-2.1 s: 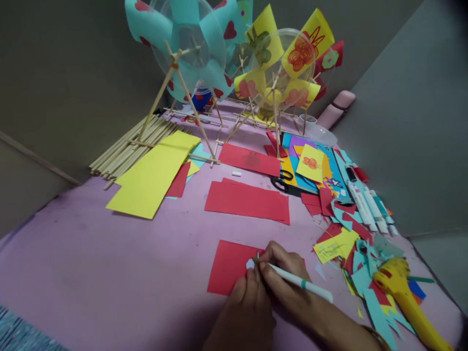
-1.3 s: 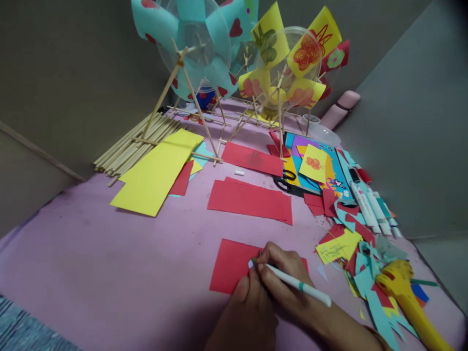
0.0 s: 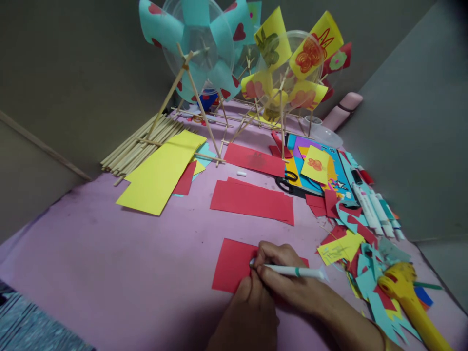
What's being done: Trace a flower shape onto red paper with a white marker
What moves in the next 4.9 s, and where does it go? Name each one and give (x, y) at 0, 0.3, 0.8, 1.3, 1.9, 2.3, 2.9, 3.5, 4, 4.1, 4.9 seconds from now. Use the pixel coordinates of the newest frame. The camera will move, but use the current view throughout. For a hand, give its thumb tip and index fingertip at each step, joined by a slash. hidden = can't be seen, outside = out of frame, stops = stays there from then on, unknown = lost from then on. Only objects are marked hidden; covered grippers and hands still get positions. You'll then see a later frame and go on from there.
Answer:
white marker with green band: (290, 270) (309, 261) (312, 314) (308, 314) (327, 328) (304, 317) (293, 305) (292, 303) (293, 307) (293, 309) (299, 310)
left hand: (278, 308)/(268, 290) (279, 305)/(267, 277) (274, 296)/(271, 276) (258, 261)/(264, 275) (263, 259)/(268, 269) (264, 261)/(267, 269) (259, 260)/(263, 271) (256, 258)/(261, 270) (257, 260)/(264, 270) (258, 261)/(264, 270) (260, 261)/(268, 270)
right hand: (264, 271)/(263, 276) (273, 253)/(277, 262) (287, 284)/(277, 280) (286, 281)/(274, 278) (286, 289)/(281, 296) (271, 284)/(264, 292) (262, 273)/(262, 282) (260, 272)/(256, 278) (262, 274)/(260, 283) (262, 274)/(261, 284) (267, 280)/(266, 289)

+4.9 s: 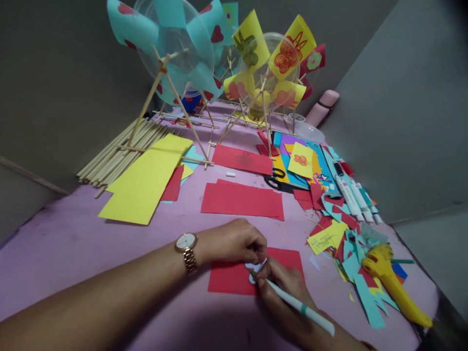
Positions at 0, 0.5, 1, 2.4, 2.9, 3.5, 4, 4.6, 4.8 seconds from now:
white marker with green band: (293, 302) (297, 299) (298, 298) (324, 311) (304, 308) (300, 305) (299, 306) stops
right hand: (261, 278)/(261, 286) (265, 276)/(266, 285) (265, 276)/(264, 284) (283, 281)/(280, 287) (271, 280)/(266, 291) (268, 280)/(263, 288) (266, 282)/(264, 290) (264, 287)/(265, 297) (264, 286)/(267, 298)

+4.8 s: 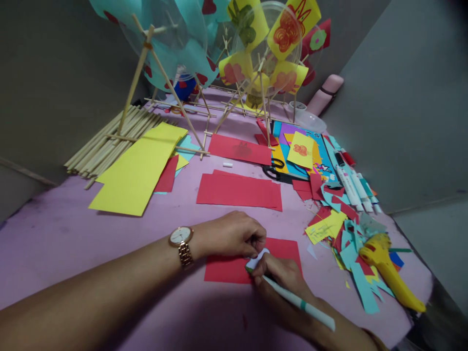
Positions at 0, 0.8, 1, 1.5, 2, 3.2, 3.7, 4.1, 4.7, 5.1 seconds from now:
white marker with green band: (292, 297) (296, 300) (298, 299) (308, 292) (297, 298) (295, 302) (301, 301) (305, 298) (306, 295) (292, 292)
right hand: (259, 276)/(263, 287) (262, 280)/(265, 292) (264, 278)/(270, 292) (268, 278)/(271, 285) (263, 274)/(262, 283) (262, 278)/(263, 291) (267, 277)/(270, 291) (271, 281)/(272, 288) (269, 275)/(272, 283) (260, 267)/(260, 277)

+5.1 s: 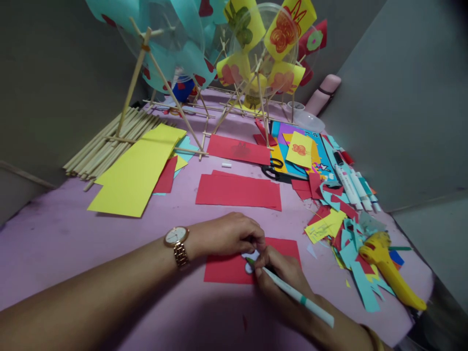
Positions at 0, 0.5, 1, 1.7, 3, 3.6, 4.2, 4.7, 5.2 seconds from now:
white marker with green band: (291, 292) (285, 287) (283, 288) (288, 292) (293, 287) (296, 286) (295, 302) (298, 296) (300, 288)
left hand: (253, 250)/(260, 257) (251, 250)/(256, 261) (252, 249)/(255, 259) (252, 251)/(258, 256) (254, 250)/(260, 257) (254, 250)/(261, 257) (254, 251)/(262, 257) (249, 262)/(255, 268) (267, 301)/(258, 269)
right hand: (260, 267)/(260, 277) (254, 267)/(254, 269) (253, 263)/(251, 270) (259, 267)/(255, 276) (262, 267)/(261, 273) (261, 267)/(263, 275) (268, 269)/(257, 272) (270, 265)/(262, 273) (268, 263)/(267, 270)

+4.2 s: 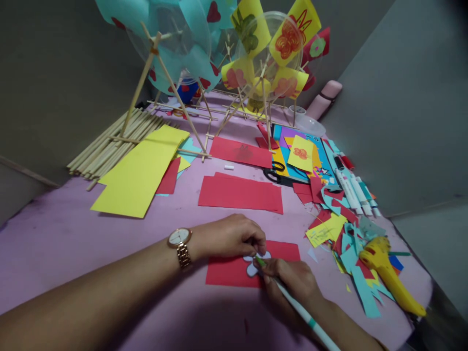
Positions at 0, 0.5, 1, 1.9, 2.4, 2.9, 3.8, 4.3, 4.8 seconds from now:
white marker with green band: (298, 306) (301, 301) (303, 293) (288, 259) (283, 258) (283, 258) (284, 254) (287, 252) (293, 251)
left hand: (257, 254)/(265, 260) (252, 265)/(258, 271) (270, 304)/(260, 272) (273, 303)/(262, 275) (268, 300)/(262, 276) (270, 302)/(262, 276) (271, 302)/(261, 275) (271, 301)/(261, 275) (270, 299)/(261, 270)
right hand: (271, 272)/(260, 275) (273, 269)/(265, 276) (271, 267)/(270, 273) (259, 260)/(261, 263) (257, 261)/(258, 266) (255, 258)/(257, 263) (257, 252)/(260, 258) (261, 249)/(261, 255) (264, 250)/(265, 254)

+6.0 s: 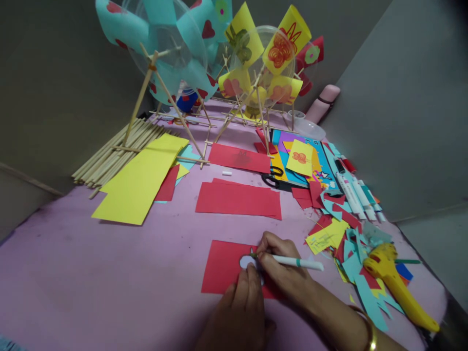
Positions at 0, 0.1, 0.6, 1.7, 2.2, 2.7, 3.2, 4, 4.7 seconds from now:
white marker with green band: (289, 260) (290, 260) (288, 259) (287, 257) (287, 256) (287, 256) (290, 256) (302, 273) (294, 269)
right hand: (263, 258)/(263, 263) (264, 257)/(263, 262) (262, 256)/(263, 261) (262, 251)/(263, 256) (262, 248)/(263, 255) (262, 247)/(262, 254) (264, 248)/(265, 254) (272, 262)/(275, 269) (266, 257)/(268, 263)

